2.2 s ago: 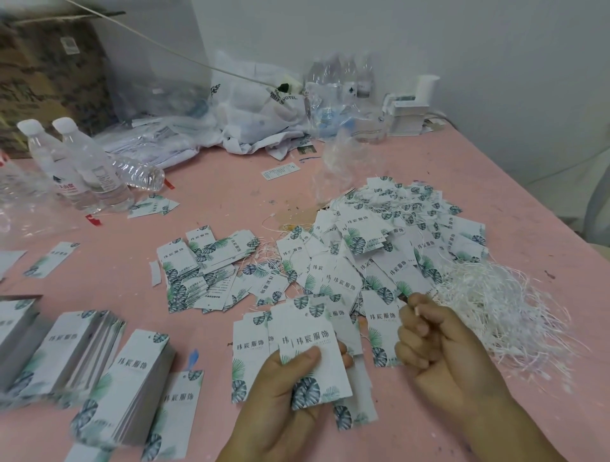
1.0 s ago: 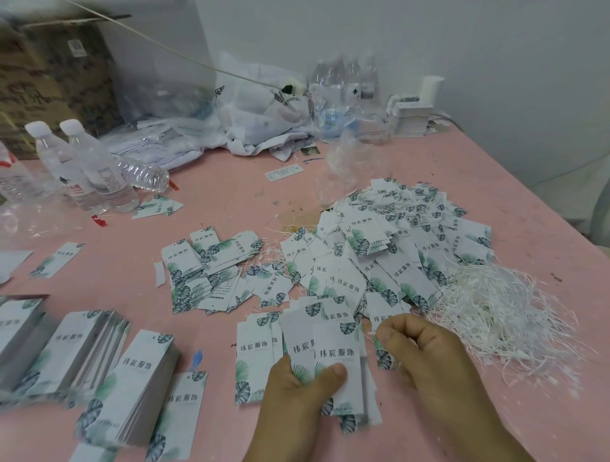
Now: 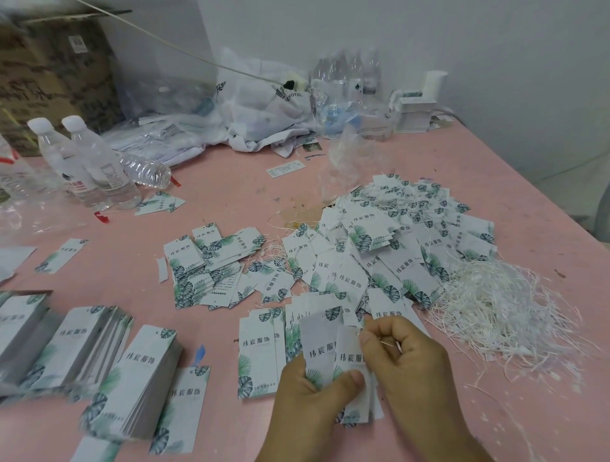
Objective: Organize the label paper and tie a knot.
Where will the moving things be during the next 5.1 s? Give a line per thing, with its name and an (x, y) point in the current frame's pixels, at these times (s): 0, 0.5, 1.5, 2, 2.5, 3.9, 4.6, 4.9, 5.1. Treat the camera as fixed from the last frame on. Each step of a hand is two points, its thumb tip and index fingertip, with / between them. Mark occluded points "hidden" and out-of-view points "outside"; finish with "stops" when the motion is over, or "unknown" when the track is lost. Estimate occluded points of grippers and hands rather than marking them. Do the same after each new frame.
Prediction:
pair of leaf-print label tags: (335, 360) (336, 355) (352, 370) (344, 366) (345, 364) (347, 383) (342, 392) (345, 386) (338, 372)
white tag string: (383, 341) (367, 324) hidden hidden (363, 325) (349, 348) (340, 348) (346, 347) (357, 349)
left hand: (368, 384)/(367, 349) (356, 369)/(338, 327) (355, 367)/(356, 354) (341, 362)/(343, 344) (349, 369)/(356, 342) (340, 354)/(344, 353) (338, 355)/(338, 356) (339, 360)/(337, 340) (339, 362)/(313, 315)
right hand: (356, 338)/(359, 329) (365, 325)/(364, 333) (376, 327)/(371, 331) (364, 333)/(362, 329) (357, 331)/(364, 324) (351, 346)/(348, 344) (340, 355)/(339, 342) (351, 347)/(348, 343) (356, 344)/(354, 342)

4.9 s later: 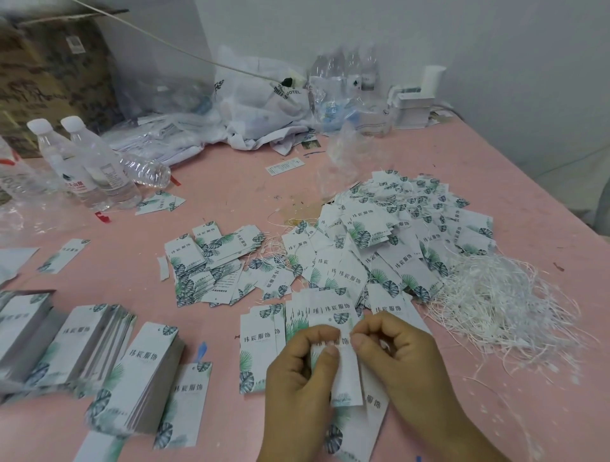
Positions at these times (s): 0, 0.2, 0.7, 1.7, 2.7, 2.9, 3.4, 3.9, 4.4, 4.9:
pair of leaf-print label tags: (345, 379) (337, 365) (346, 369) (347, 399) (346, 370) (340, 358) (356, 381) (349, 391) stops
white tag string: (345, 341) (356, 343) (357, 333) (342, 350) (328, 342) (334, 344) (356, 341) (350, 351) (348, 349) (345, 350)
left hand: (339, 354)/(336, 334) (339, 356)/(313, 310) (347, 364)/(358, 336) (350, 353)/(346, 350) (278, 320)/(278, 321) (293, 330)/(286, 321) (354, 372)/(348, 346) (346, 360)/(348, 358) (348, 361)/(350, 365) (356, 368)/(355, 367)
right hand: (350, 341)/(347, 337) (355, 338)/(353, 336) (356, 336)/(360, 347) (346, 359)/(344, 359) (378, 332)/(369, 311) (388, 328)/(376, 315) (376, 344)/(368, 334) (362, 357)/(351, 344) (358, 354)/(348, 348) (356, 352)/(344, 346)

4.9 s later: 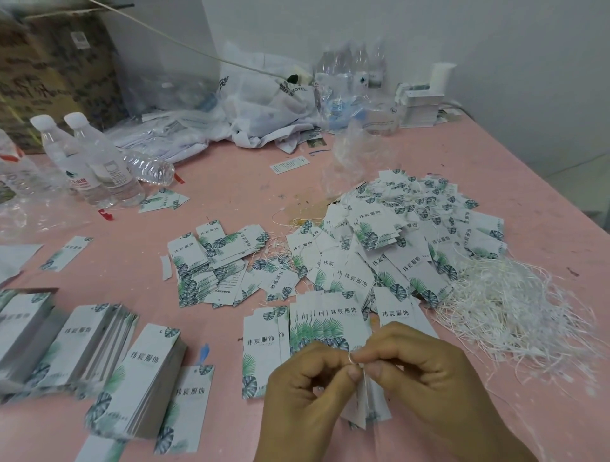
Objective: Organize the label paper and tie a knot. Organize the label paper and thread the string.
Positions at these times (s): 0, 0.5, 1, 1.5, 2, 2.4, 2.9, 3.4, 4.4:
pair of leaf-print label tags: (359, 400) (363, 388) (350, 406) (360, 365) (363, 361) (394, 279) (388, 266) stops
white tag string: (353, 358) (349, 375) (290, 338) hidden hidden hidden hidden hidden hidden
pair of leaf-print label tags: hidden hidden hidden hidden hidden hidden (346, 330) (351, 324) (382, 315)
left hand: (364, 377)/(363, 377) (362, 382)/(354, 380) (288, 353)/(283, 341) (372, 380)/(367, 362) (351, 363)/(354, 378) (349, 359)/(351, 360) (307, 339)/(308, 335) (269, 329)/(260, 319) (245, 316)/(245, 316)
right hand: (364, 361)/(352, 355) (368, 369)/(355, 326) (338, 398)/(336, 382) (357, 344)/(345, 327) (367, 360)/(352, 335) (395, 279)/(388, 271) (388, 267)/(384, 249) (349, 336)/(369, 346) (390, 320)/(382, 322)

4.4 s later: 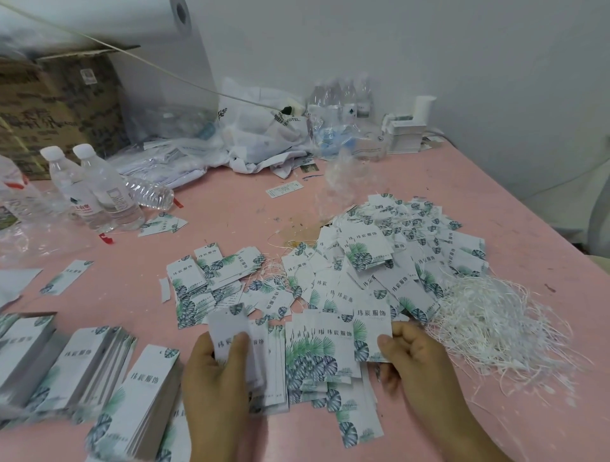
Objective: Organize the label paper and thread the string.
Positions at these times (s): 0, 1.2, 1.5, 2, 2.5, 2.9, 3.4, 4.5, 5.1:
pair of leaf-print label tags: (372, 331) (329, 378) (326, 378) (328, 382) (326, 383) (331, 387) (340, 396) (304, 371) (324, 378)
white tag string: hidden hidden hidden (486, 291) (358, 362) (364, 356) (370, 352) (418, 318) (380, 340)
left hand: (242, 335)/(243, 336) (334, 372)/(333, 338) (333, 376)/(331, 338) (339, 376)/(353, 360) (349, 390)/(361, 354) (354, 405)/(368, 362) (368, 414)/(383, 384) (323, 371)/(332, 338) (343, 382)/(331, 345)
right hand: (380, 337)/(372, 338) (397, 330)/(394, 331) (457, 312)/(467, 313) (495, 288)/(488, 291) (358, 362)/(354, 365) (366, 361)/(354, 351) (375, 355)/(364, 343) (436, 321)/(425, 308) (380, 356)/(378, 337)

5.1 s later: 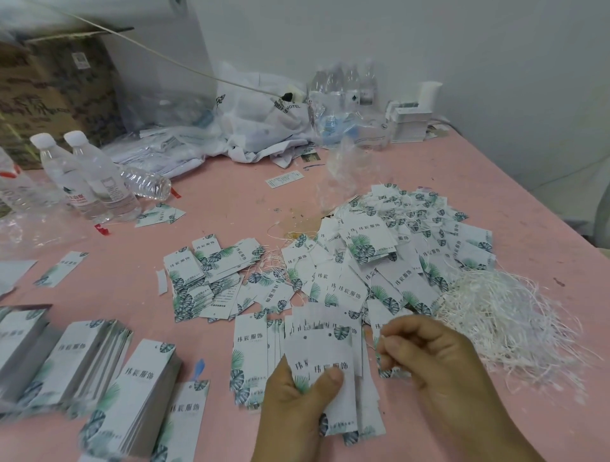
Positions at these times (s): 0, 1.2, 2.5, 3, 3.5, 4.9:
pair of leaf-print label tags: (324, 376) (344, 377) (317, 377) (324, 382) (328, 384) (350, 399)
white tag string: (383, 337) (365, 347) (352, 344) (350, 362) (352, 368) (353, 359)
left hand: (344, 380)/(332, 342) (356, 383)/(355, 344) (315, 361)/(325, 361) (350, 381)/(354, 362) (351, 382)/(360, 367) (354, 391)/(362, 376)
right hand: (383, 355)/(381, 334) (358, 359)/(355, 334) (392, 345)/(383, 340) (359, 366)/(354, 346) (353, 372)/(352, 374) (349, 370)/(354, 367)

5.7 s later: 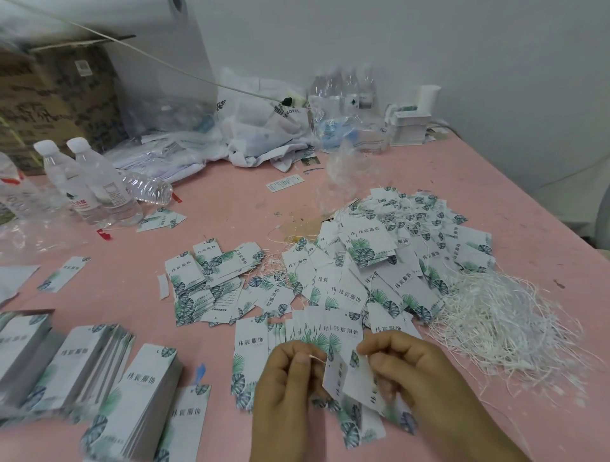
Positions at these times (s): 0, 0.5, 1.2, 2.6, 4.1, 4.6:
pair of leaf-print label tags: (357, 383) (338, 376) (361, 404) (358, 417) (354, 374) (386, 271)
white tag string: (326, 360) (318, 349) (346, 365) (345, 373) (297, 348) hidden
left hand: (307, 354)/(317, 365) (267, 341)/(269, 342) (347, 387)/(338, 364) (346, 382)/(346, 383) (289, 343)/(291, 347) (335, 374)/(339, 372)
right hand: (360, 366)/(353, 355) (396, 349)/(380, 344) (369, 376)/(359, 363) (349, 377)/(344, 371) (355, 392)/(345, 360) (390, 288)/(386, 272)

